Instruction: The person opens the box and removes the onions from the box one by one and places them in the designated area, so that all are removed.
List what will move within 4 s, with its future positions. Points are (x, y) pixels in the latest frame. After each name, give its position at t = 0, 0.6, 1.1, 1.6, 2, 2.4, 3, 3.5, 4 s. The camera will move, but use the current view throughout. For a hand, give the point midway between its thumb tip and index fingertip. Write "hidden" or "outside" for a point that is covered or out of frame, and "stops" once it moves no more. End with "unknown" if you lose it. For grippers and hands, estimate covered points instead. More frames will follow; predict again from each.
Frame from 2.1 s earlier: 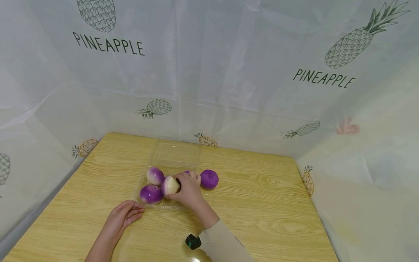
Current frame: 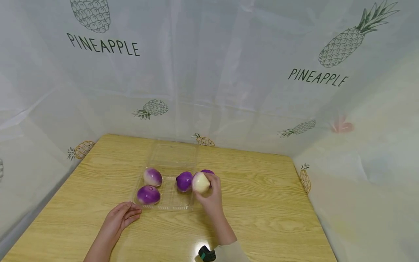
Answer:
cream and purple onion: (201, 183) (217, 184) (224, 186) (226, 188) (225, 186) (225, 184) stops
right hand: (198, 186) (216, 186) (224, 187) (226, 188) (226, 186) (225, 184) stops

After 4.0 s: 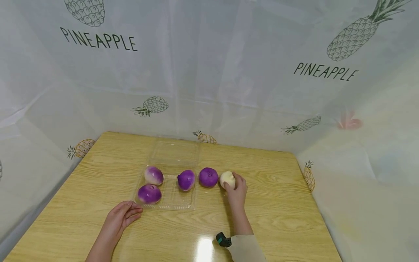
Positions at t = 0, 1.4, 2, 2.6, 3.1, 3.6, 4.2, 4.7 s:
right hand: (229, 180) (203, 182) (179, 192) (168, 194) (151, 198) (147, 197) (156, 190) (171, 182)

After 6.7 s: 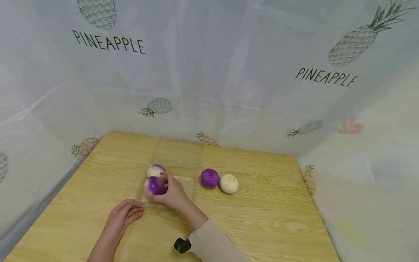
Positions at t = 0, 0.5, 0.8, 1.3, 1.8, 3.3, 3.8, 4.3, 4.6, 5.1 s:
purple and cream onion: (155, 186) (169, 184) (179, 184) (200, 183) (211, 195) (243, 201) (246, 200) (248, 195) (249, 192) (249, 189)
right hand: (153, 187) (165, 184) (177, 185) (199, 186) (210, 196) (246, 203) (250, 203) (253, 199) (254, 196) (254, 193)

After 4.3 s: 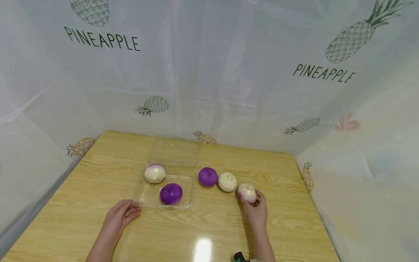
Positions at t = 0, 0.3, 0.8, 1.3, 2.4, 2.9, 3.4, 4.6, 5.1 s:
right hand: (251, 198) (252, 194) (252, 191) (251, 191) (251, 189) (251, 190) (253, 193) (211, 190) (191, 189)

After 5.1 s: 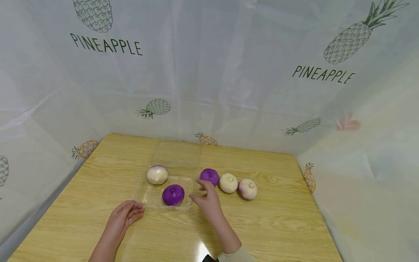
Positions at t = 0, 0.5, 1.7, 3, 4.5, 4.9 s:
cream and purple onion: (157, 175) (157, 175) (156, 174) (153, 184) (177, 188) (192, 193)
right hand: (193, 190) (176, 187) (156, 179) (149, 185) (174, 187) (192, 190)

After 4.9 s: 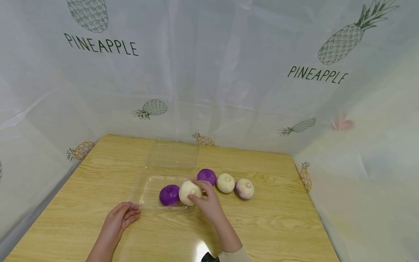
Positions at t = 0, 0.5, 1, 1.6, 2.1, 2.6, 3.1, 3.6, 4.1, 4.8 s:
cream and purple onion: (190, 193) (212, 195) (226, 202) (240, 205) (249, 207) (256, 208) (259, 207) (263, 203) (263, 196) (264, 191)
right hand: (189, 190) (213, 193) (228, 200) (243, 203) (253, 203) (262, 205) (266, 205) (270, 201) (271, 194) (272, 189)

